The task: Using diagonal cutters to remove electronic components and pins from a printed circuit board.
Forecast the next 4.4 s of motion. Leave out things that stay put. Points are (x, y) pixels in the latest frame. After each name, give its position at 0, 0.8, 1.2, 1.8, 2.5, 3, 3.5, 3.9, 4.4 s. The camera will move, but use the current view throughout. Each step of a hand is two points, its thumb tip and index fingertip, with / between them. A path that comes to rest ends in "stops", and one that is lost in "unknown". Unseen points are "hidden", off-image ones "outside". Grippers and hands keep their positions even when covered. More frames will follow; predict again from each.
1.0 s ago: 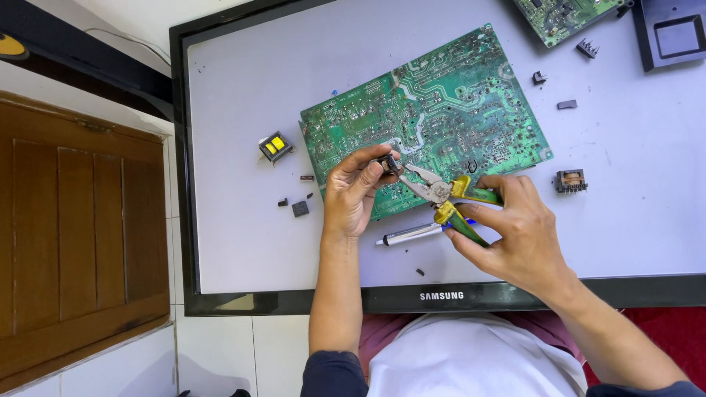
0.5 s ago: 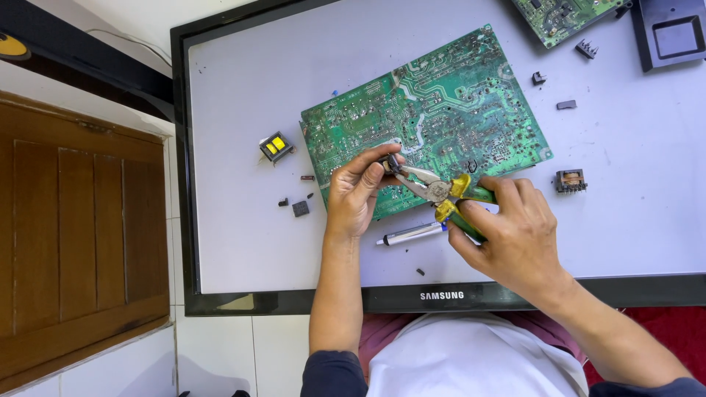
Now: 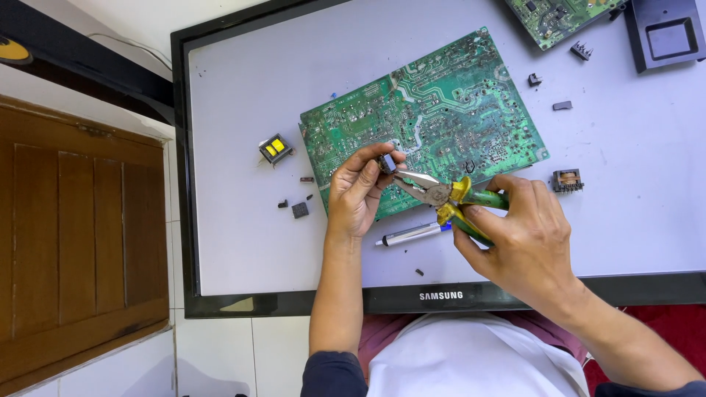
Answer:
pliers with green and yellow handles: (447, 198) (440, 196) (430, 210) (477, 190) (575, 155) (570, 157) (589, 134) (487, 137) (459, 134)
small black and grey component: (387, 163) (387, 165) (385, 174) (392, 160) (505, 209) hidden hidden hidden (544, 191)
black transformer with copper coils: (567, 180) (567, 180) (567, 180) (567, 180) (567, 180) (567, 180) (555, 157) (437, 157) (416, 166)
left hand: (374, 162)/(387, 146) (385, 169)/(392, 147) (375, 164)/(380, 193) (408, 171)/(389, 156) (476, 208)/(510, 200) (544, 196)/(545, 198) (532, 180)/(531, 140) (428, 168)/(432, 135) (401, 162)/(411, 135)
right hand: (463, 217)/(471, 217) (450, 228)/(466, 223) (439, 242)/(455, 241) (472, 236)/(472, 218) (579, 199)/(576, 171) (566, 196)/(570, 177) (537, 173)/(559, 150) (460, 173)/(469, 156) (434, 173)/(439, 154)

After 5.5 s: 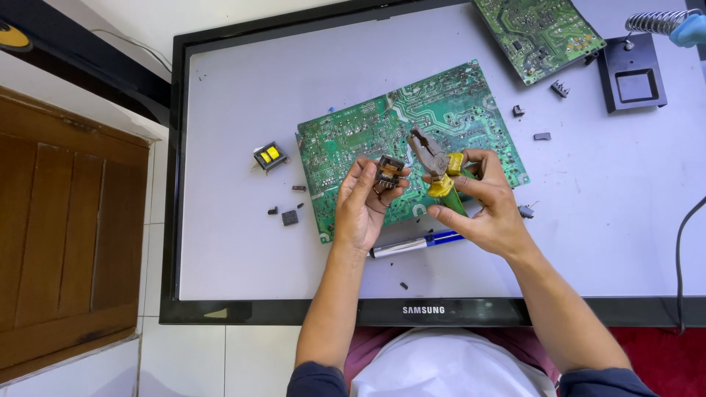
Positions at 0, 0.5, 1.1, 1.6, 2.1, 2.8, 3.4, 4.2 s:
pliers with green and yellow handles: (443, 174) (443, 174) (449, 176) (465, 170) (463, 176) (461, 200) (451, 199) (457, 213)
black transformer with copper coils: (388, 173) (418, 196) (423, 187) (433, 187) (402, 171) (399, 178) stops
left hand: (369, 165)/(380, 164) (402, 177)/(408, 174) (416, 194)/(421, 171) (414, 193)/(414, 159) (394, 181)/(391, 164) (403, 192)/(401, 185) (390, 194)/(386, 182) (390, 192)/(394, 171)
right hand: (427, 208)/(435, 183) (428, 210)/(432, 189) (431, 196)/(443, 185) (436, 199)/(447, 187) (452, 200)/(465, 192) (466, 222)/(476, 214) (461, 225)/(479, 217) (461, 244)/(465, 229)

